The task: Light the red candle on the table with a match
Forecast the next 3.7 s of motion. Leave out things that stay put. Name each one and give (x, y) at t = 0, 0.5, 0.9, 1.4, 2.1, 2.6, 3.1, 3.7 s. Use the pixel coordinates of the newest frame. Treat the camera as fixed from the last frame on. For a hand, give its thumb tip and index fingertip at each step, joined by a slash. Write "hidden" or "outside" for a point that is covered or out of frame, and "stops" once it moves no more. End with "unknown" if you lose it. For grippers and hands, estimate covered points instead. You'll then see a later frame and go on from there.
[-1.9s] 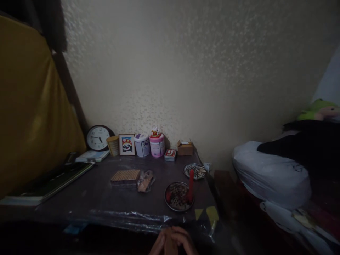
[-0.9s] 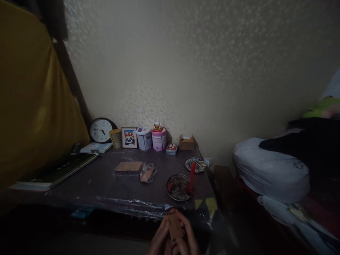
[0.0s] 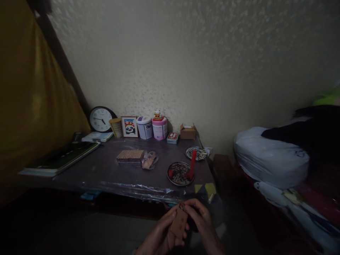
small brown matchbox: (180, 222) (176, 221) (175, 223) (173, 223) (173, 224) (173, 225) (172, 223) (173, 214)
wooden matchstick: hidden hidden hidden hidden hidden hidden (180, 215) (188, 206)
left hand: (175, 211)/(184, 206) (173, 208)/(183, 211) (173, 209)/(182, 206) (173, 210)/(180, 206) (172, 209)/(181, 211) (172, 210)/(180, 210) (171, 210)/(179, 208) (169, 207)/(173, 197)
right hand: (185, 205)/(184, 209) (185, 208)/(180, 209) (184, 211)/(179, 212) (184, 213)/(178, 215) (184, 217)/(178, 219) (183, 218)/(179, 220) (185, 216)/(183, 222) (189, 206)/(189, 209)

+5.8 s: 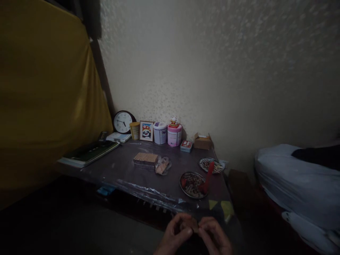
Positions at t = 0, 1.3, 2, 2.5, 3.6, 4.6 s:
small brown matchbox: (190, 225) (190, 229) (196, 225) (189, 223) (167, 187) (171, 180)
wooden matchstick: (198, 225) (198, 222) (200, 219) (217, 214) (231, 190) hidden
left hand: (190, 232)/(191, 221) (187, 233)/(189, 226) (192, 229)/(192, 224) (186, 226)/(187, 222) (163, 187)/(165, 185) (167, 180)/(169, 179)
right hand: (201, 228)/(202, 233) (207, 234)/(203, 230) (209, 235)/(204, 230) (224, 221)/(222, 220) (244, 195)/(239, 193) unknown

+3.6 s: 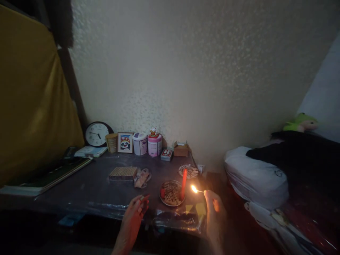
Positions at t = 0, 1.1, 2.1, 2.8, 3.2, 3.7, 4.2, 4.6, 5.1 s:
small brown matchbox: (144, 199) (149, 191) stops
wooden matchstick: (200, 191) hidden (190, 169) (193, 169) (226, 175) (213, 183) (204, 181) (208, 176) (202, 174)
left hand: (140, 199)/(142, 197) (144, 192)/(147, 190) stops

